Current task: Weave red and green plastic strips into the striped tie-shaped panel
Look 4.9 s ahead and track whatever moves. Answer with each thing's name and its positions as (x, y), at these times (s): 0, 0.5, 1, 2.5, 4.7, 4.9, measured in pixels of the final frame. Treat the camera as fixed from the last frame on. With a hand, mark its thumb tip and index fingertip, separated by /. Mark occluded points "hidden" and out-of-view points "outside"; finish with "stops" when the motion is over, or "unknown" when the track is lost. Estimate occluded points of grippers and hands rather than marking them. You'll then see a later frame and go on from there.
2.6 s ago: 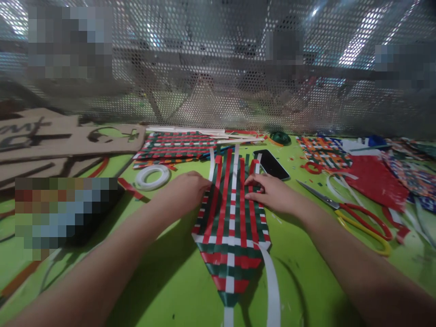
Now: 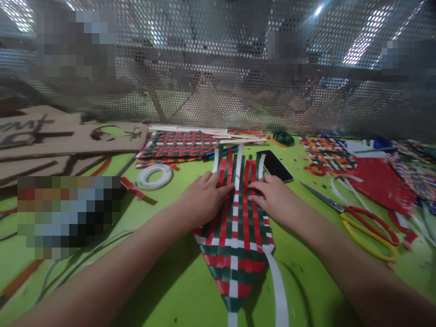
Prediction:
red, green and white woven tie-shaped panel: (235, 224) (236, 224) (235, 223) (237, 225) (244, 233) (245, 224)
left hand: (227, 196)/(234, 185) (230, 200)/(233, 183) (237, 204)/(229, 191) (240, 208)/(238, 192) unknown
right hand: (252, 196)/(248, 188) (252, 198)/(253, 199) (252, 200)/(255, 207) (259, 188)/(262, 190) (252, 190)/(234, 184) (266, 168)/(264, 157)

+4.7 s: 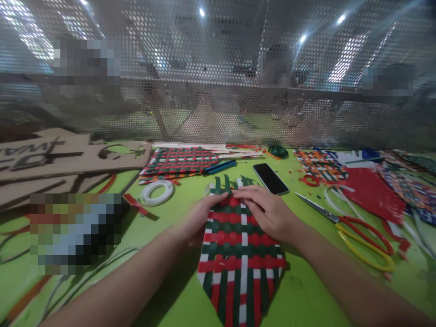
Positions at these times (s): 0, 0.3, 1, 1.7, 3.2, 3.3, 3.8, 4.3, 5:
right hand: (249, 204)/(233, 198) (261, 182)/(259, 171) (252, 186)/(254, 177) (248, 198)/(252, 176) (240, 219)/(241, 200) (241, 219)/(241, 200) (250, 217)/(249, 198) (245, 220)/(242, 200) (252, 193)/(246, 184)

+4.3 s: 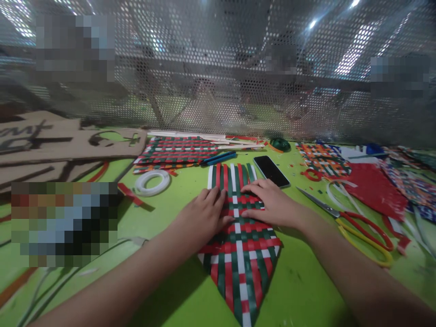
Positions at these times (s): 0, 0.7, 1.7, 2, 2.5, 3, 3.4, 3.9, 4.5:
left hand: (232, 219)/(227, 196) (233, 218)/(227, 194) (234, 218)/(227, 194) (233, 217)/(226, 193) (230, 218)/(227, 194) (219, 222)/(219, 196) (219, 220)/(220, 195) (220, 226)/(220, 197) (215, 254)/(221, 202)
right hand: (244, 213)/(241, 193) (252, 186)/(246, 177) (248, 182)/(254, 182) (248, 184)/(249, 172) (248, 193)/(246, 181) (244, 218)/(242, 193) (243, 220)/(241, 193) (242, 227)/(238, 198) (244, 256)/(237, 200)

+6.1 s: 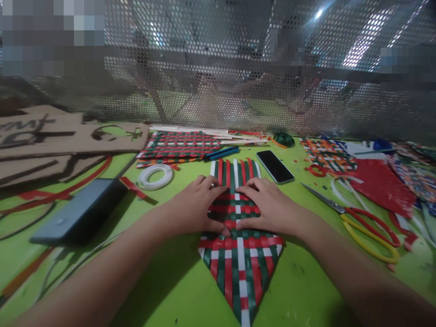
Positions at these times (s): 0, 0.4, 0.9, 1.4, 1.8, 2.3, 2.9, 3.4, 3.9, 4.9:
red, green and white woven tie-shaped panel: (240, 231) (242, 230) (237, 227) (237, 227) (238, 222) (238, 216) (240, 221) (238, 214) (237, 216) (245, 191)
left hand: (230, 235)/(228, 188) (252, 268)/(220, 257) unknown
right hand: (238, 225)/(236, 190) (248, 194)/(244, 178) (265, 172)/(262, 178) (264, 174)/(266, 184) (264, 173)/(271, 185) (260, 177)/(260, 176) (254, 183)/(254, 175) (257, 174)/(259, 162) (251, 180)/(253, 161) (258, 155)/(262, 136)

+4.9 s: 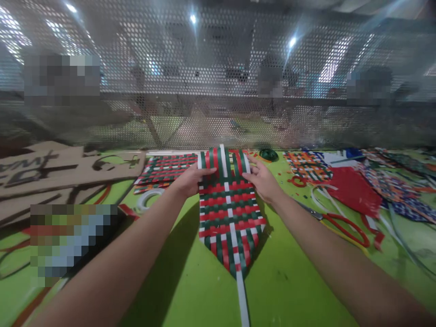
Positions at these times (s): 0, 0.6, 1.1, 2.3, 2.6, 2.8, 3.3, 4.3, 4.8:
red, green and white woven tie-shaped panel: (230, 209) (231, 220) stops
coiled red plastic strip: (299, 182) (299, 182) (298, 178) (236, 191) (232, 196) (231, 197) (231, 198) (230, 179) (229, 180)
left hand: (220, 172)/(217, 169) (214, 185)/(206, 177) (199, 179)/(197, 195) (229, 194)/(229, 193) (229, 197)/(233, 200) (227, 195)/(231, 198) (231, 207)/(233, 209) (204, 181)/(204, 190) (191, 178)/(186, 186)
right hand: (242, 175)/(245, 158) (244, 186)/(243, 178) (298, 174)/(296, 173) (245, 203)/(240, 199) (237, 200)/(235, 191) (237, 196)/(234, 190) (239, 194)/(234, 193) (284, 162)/(287, 162) (271, 174)/(275, 173)

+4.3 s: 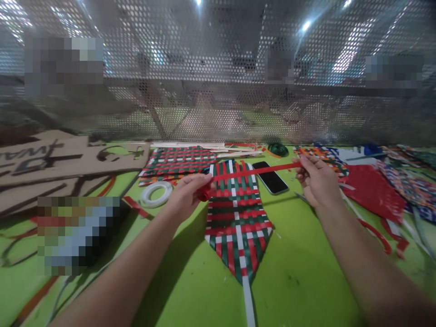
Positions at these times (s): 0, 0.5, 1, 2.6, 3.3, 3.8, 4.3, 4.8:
coiled red plastic strip: (238, 174) (236, 174) (234, 177) (232, 178) (233, 177) (232, 177) (240, 162) (258, 204)
left hand: (212, 175)/(211, 185) (197, 171)/(192, 180) (196, 179)/(188, 183) (184, 177)/(180, 179) (187, 175)/(183, 179) (181, 173)/(182, 174) (201, 167)/(198, 166) (237, 189)/(234, 188)
right hand: (300, 158)/(302, 158) (283, 170)/(287, 169) (278, 172)/(283, 174) (280, 174)/(278, 175) (281, 174)/(281, 174) (282, 174)/(283, 175) (284, 169)/(280, 170) (240, 202)/(234, 188)

